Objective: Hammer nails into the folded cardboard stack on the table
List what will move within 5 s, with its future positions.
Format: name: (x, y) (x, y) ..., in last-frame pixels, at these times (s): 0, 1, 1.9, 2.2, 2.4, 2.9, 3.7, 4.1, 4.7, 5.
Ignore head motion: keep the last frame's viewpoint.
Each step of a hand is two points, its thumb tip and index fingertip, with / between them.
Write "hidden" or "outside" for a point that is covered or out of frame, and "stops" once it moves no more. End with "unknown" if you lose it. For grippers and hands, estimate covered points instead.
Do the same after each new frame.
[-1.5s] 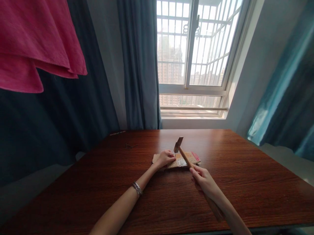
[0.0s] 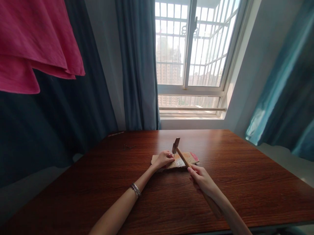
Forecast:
wooden-handled hammer: (189, 167) (189, 166) (187, 166) (188, 165) (188, 167) (189, 165) (198, 163) (201, 164) (215, 163) (219, 167)
left hand: (175, 159)/(173, 160) (174, 158)/(174, 160) (175, 158)/(173, 161) (175, 158)/(173, 161) (175, 158)/(173, 161) (175, 159)/(174, 160) (174, 159)/(174, 158) (174, 159)/(174, 151) (160, 143)/(164, 145) (161, 148)/(163, 147)
right hand: (189, 167)/(188, 172) (189, 168)/(186, 171) (186, 167)/(185, 172) (186, 165)/(186, 171) (187, 166)/(186, 171) (189, 165)/(188, 171) (197, 163)/(192, 160) (200, 163)/(196, 164) (214, 164)/(212, 162) (218, 167)/(217, 164)

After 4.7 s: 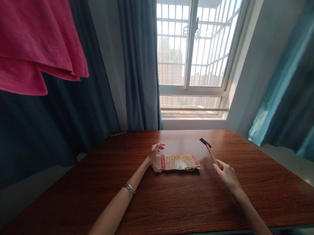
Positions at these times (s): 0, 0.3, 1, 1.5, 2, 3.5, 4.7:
wooden-handled hammer: (216, 163) (221, 167) (205, 165) (197, 166) (192, 168) (188, 169) (195, 166)
left hand: (161, 143)/(165, 145) (162, 148)/(164, 148) (171, 160)/(171, 157) (172, 160)/(172, 159) stops
right hand: (215, 165)/(213, 163) (219, 168)/(218, 165) (205, 168)/(204, 163) (197, 166)/(193, 165) (192, 167)/(189, 170) (188, 168)/(183, 168) (196, 165)/(191, 163)

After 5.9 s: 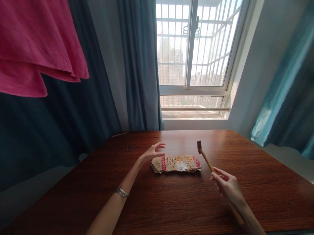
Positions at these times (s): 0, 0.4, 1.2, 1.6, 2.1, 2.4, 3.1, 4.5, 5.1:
wooden-handled hammer: (212, 170) (204, 169) (195, 170) (195, 169) (193, 168) (193, 170) (193, 168) (211, 172) (227, 176)
left hand: (165, 155)/(166, 146) (177, 161)/(176, 157) (175, 159)/(175, 158) (175, 159)/(175, 158) (175, 159)/(176, 160) (175, 159)/(175, 160) (175, 159)/(175, 160) (175, 158)/(175, 158) (163, 155)/(164, 149)
right hand: (213, 172)/(212, 167) (206, 172)/(204, 166) (198, 170)/(193, 166) (196, 168)/(192, 164) (195, 167)/(190, 163) (194, 169)/(189, 164) (194, 167)/(190, 163) (210, 175)/(209, 166) (227, 179)/(226, 172)

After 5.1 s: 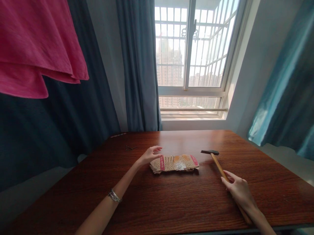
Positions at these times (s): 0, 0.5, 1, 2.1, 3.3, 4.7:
small metal nail: hidden hidden hidden hidden (135, 140) (180, 152)
left hand: (162, 155)/(163, 149) (142, 159)/(146, 157) (138, 162)/(141, 163) (121, 150)/(122, 150) (136, 140)/(135, 141) (166, 150)/(168, 147)
right hand: (224, 178)/(223, 171) (225, 177)/(222, 173) (226, 178)/(224, 176) (232, 184)/(232, 177) (236, 177)/(234, 176) (179, 154)/(178, 156)

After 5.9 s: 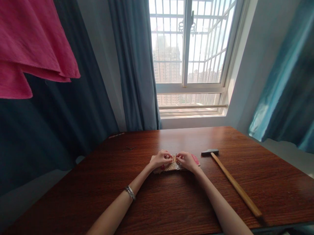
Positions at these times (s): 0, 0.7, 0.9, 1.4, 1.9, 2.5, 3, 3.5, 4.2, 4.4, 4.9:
wooden-handled hammer: (229, 176) (229, 176) (229, 176) (229, 176) (225, 172) (220, 169) (198, 168) (195, 169) (195, 171) (197, 172) (198, 172)
left hand: (172, 160)/(173, 158) (174, 159)/(174, 158) (175, 159)/(175, 158) (176, 158)/(176, 158) (176, 158)/(176, 158) (176, 158)/(176, 158) (176, 158)/(176, 158) (176, 159)/(176, 159) (176, 159)/(176, 158) (177, 158)/(176, 158) (171, 162)/(169, 150)
right hand: (177, 158)/(176, 159) (177, 159)/(176, 160) (177, 160)/(176, 161) (176, 160)/(176, 161) (221, 166)/(222, 163) (218, 167)/(217, 165) (196, 162)/(195, 167) (193, 162)/(194, 170) stops

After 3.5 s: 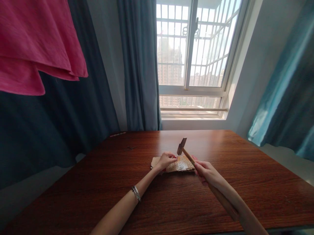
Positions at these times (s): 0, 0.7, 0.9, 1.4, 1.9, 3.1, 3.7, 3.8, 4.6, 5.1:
wooden-handled hammer: (198, 168) (198, 170) (199, 171) (199, 170) (200, 170) (203, 159) (186, 156) (184, 157) (185, 158) (188, 160)
left hand: (177, 159)/(177, 159) (177, 159)/(177, 159) (178, 159)/(177, 158) (172, 162)/(171, 151) (174, 167)/(175, 166) (177, 166)/(179, 167) stops
right hand: (194, 162)/(195, 171) (193, 164)/(195, 172) (194, 165)/(195, 173) (194, 164)/(196, 173) (195, 164)/(196, 173) (192, 156)/(196, 157) (178, 156)/(178, 153) (178, 157)/(177, 154) (176, 158)/(178, 156) (178, 159)/(181, 157)

